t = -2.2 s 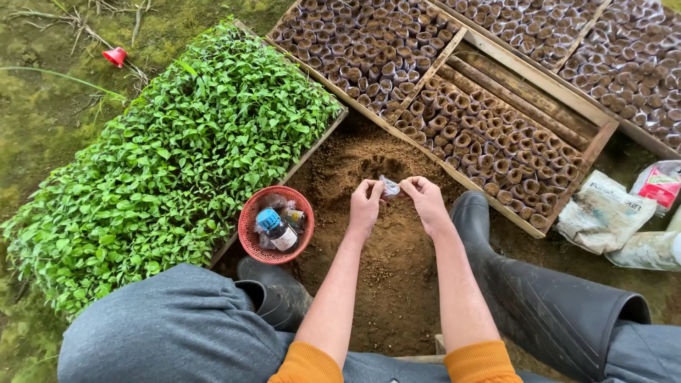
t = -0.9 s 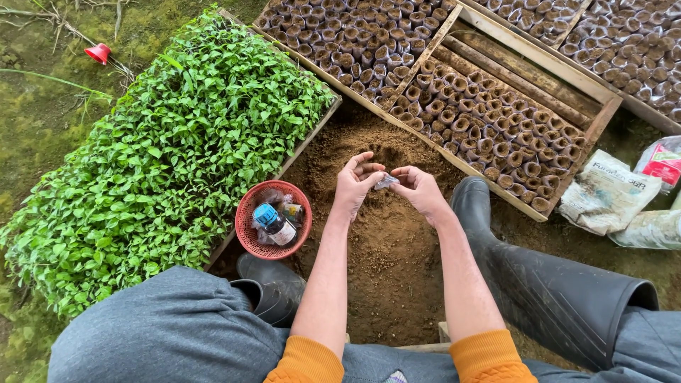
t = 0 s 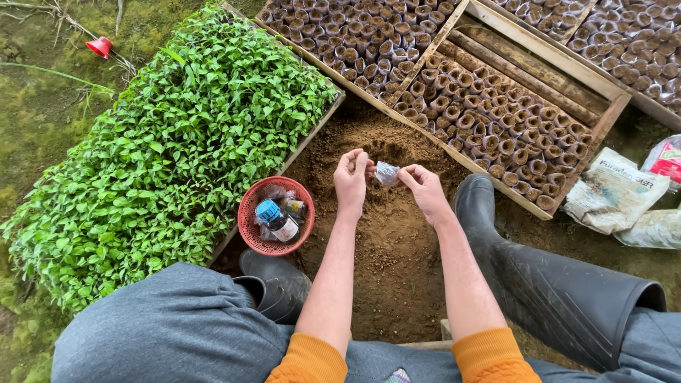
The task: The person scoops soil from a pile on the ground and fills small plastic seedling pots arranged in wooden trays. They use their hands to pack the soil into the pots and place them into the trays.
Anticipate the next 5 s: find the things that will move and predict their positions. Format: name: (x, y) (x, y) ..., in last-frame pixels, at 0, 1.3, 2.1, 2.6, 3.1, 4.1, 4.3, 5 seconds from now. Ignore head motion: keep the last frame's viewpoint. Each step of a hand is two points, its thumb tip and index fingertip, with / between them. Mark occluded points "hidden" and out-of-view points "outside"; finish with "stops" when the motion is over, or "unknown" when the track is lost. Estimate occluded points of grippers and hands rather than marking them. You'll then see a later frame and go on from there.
small clear plastic seedling bag: (386, 173) (392, 178) (391, 178) (381, 171) (356, 166) (373, 186) (360, 196) (377, 180)
left hand: (366, 152)/(364, 151) (392, 169)/(382, 151) (393, 170)/(386, 153) (376, 163)/(366, 140) (355, 169)/(354, 149) (392, 206)/(382, 199) (375, 218)/(369, 211) (393, 201)/(386, 194)
right hand: (398, 172)/(397, 174) (397, 170)/(396, 174) (399, 170)/(398, 175) (404, 161)/(397, 165) (362, 181)/(363, 160) (387, 196)/(389, 166) (380, 185)/(373, 178) (398, 195)/(410, 178)

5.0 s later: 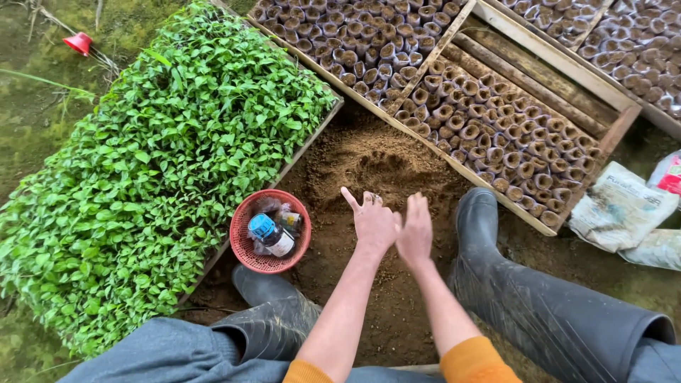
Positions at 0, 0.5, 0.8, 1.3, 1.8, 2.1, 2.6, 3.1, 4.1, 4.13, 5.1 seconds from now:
small clear plastic seedling bag: (375, 201) (363, 204) (370, 201) (372, 197) (364, 200) (376, 198) (361, 206) (368, 203) stops
left hand: (392, 225)/(384, 216) (378, 229)/(370, 217) (386, 229)/(379, 216) (391, 225)/(390, 219) (376, 226)/(374, 217) (389, 223)/(388, 216) (374, 232)/(369, 223) (383, 228)/(378, 219) stops
right hand: (397, 215)/(409, 198) (370, 199)/(373, 177) (383, 189)/(379, 185) (388, 211)/(389, 181) (384, 185)/(383, 178) (403, 189)/(403, 169) (376, 204)/(379, 198) (380, 193)/(379, 188) (394, 195)/(392, 176) (398, 194)/(396, 175) (401, 193)/(401, 173)

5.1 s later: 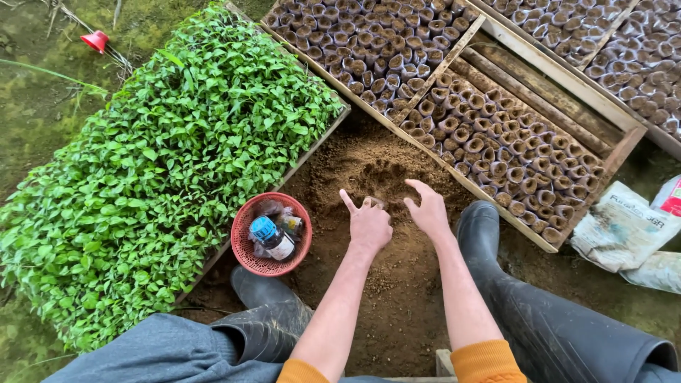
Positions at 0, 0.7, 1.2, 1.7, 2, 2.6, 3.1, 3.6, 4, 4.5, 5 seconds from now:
small clear plastic seedling bag: (373, 203) (372, 205) (369, 212) (361, 213) (375, 205) (356, 208) (366, 211) (377, 210) (375, 220) (374, 211) (367, 215)
left hand: (388, 230)/(385, 224) (378, 227)/(378, 221) (385, 233)/(381, 228) (374, 239)/(369, 228) (385, 229)/(384, 216) (371, 227)/(367, 227) (375, 232)/(375, 229) (386, 229)/(388, 228) (382, 240)/(384, 227) (354, 209)/(372, 211) (358, 201)/(372, 205)
right hand: (405, 199)/(405, 180) (379, 204)/(374, 192) (392, 215)/(377, 213) (384, 210)/(376, 206) (382, 210)/(377, 194) (379, 227)/(389, 213) (378, 211)/(374, 204) (398, 219)/(379, 215) (384, 223)/(379, 225) (379, 219)/(377, 216) (377, 208)/(377, 201)

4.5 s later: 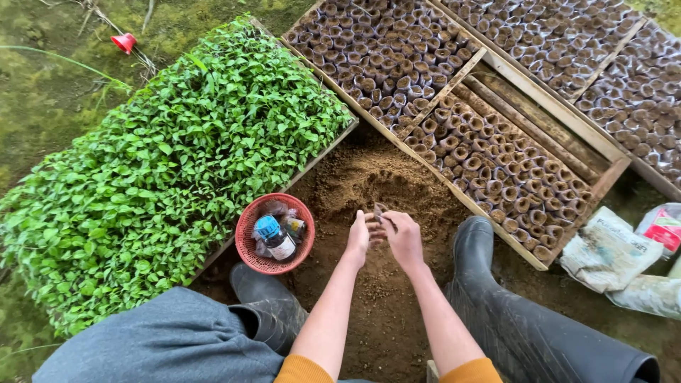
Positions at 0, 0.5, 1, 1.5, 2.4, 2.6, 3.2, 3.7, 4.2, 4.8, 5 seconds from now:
small clear plastic seedling bag: (379, 214) (371, 217) (358, 215) (376, 209) (380, 211) stops
left hand: (360, 210)/(376, 214) (364, 203)/(377, 208) (355, 202)/(364, 207) (374, 197)/(382, 200) (375, 198)/(387, 206) (376, 199)/(387, 207) (376, 201)/(387, 208) stops
right hand: (383, 221)/(382, 218) (383, 208)/(383, 202) (381, 216)/(374, 211) (373, 206)/(373, 196) (385, 214)/(391, 211) (387, 217)/(390, 218) (394, 212)/(393, 204) (390, 214)/(391, 218) (390, 213)/(391, 213) stops

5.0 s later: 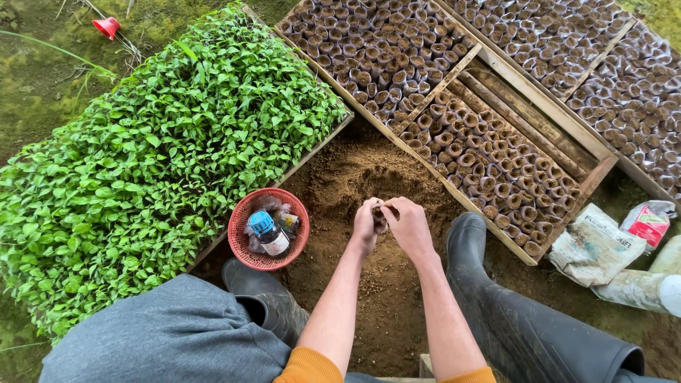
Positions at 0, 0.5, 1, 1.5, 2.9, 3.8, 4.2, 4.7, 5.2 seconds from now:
small clear plastic seedling bag: (379, 213) (352, 212) (351, 208) (381, 210) (351, 207) (378, 205) (379, 210) (372, 212) (352, 207)
left hand: (377, 200)/(384, 207) (349, 200)/(357, 204) (347, 197)/(357, 202) (380, 198)/(389, 203) (347, 193)/(355, 201) (375, 190)/(383, 201) (379, 198)/(390, 204) (367, 198)/(376, 208) (347, 194)/(357, 202)
right hand: (383, 209)/(384, 210) (375, 212)/(381, 191) (374, 197)/(372, 192) (398, 217)/(386, 204) (374, 214)/(386, 200) (402, 208)/(400, 188) (394, 223)/(381, 207) (400, 221)/(399, 193) (371, 206)/(367, 200)

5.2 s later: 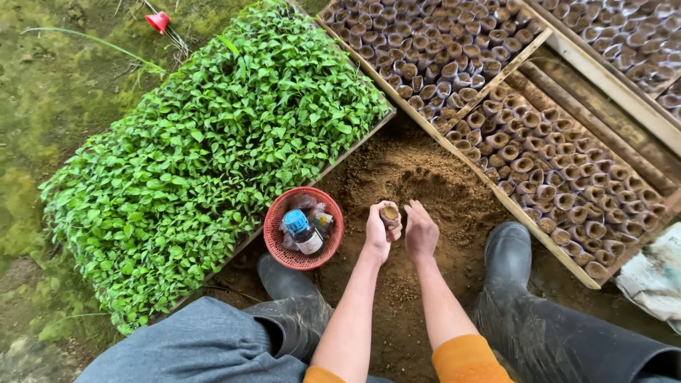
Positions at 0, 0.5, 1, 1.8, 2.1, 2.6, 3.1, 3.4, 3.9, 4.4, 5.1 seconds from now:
small clear plastic seedling bag: (389, 215) (399, 214) (424, 224) (419, 223) (407, 220) (374, 214) (405, 210) (429, 220) (428, 226) (436, 226) (434, 222)
left hand: (385, 201)/(394, 211) (394, 201)/(406, 207) (424, 211)/(436, 217) (415, 209)/(430, 215) (405, 205)/(412, 217) (371, 201)/(380, 209) (403, 195)/(410, 207) (427, 201)/(435, 220) (429, 212)/(439, 221) (441, 217)/(454, 232) (436, 208)/(447, 214)
right hand: (410, 213)/(405, 206) (412, 207)/(411, 203) (438, 242)/(425, 222) (433, 240)/(417, 224) (446, 232)/(451, 205) (416, 212)/(407, 209) (407, 209)/(408, 197) (450, 235)/(454, 207) (444, 245)/(433, 219) (441, 244)/(434, 218) (448, 242)/(445, 216)

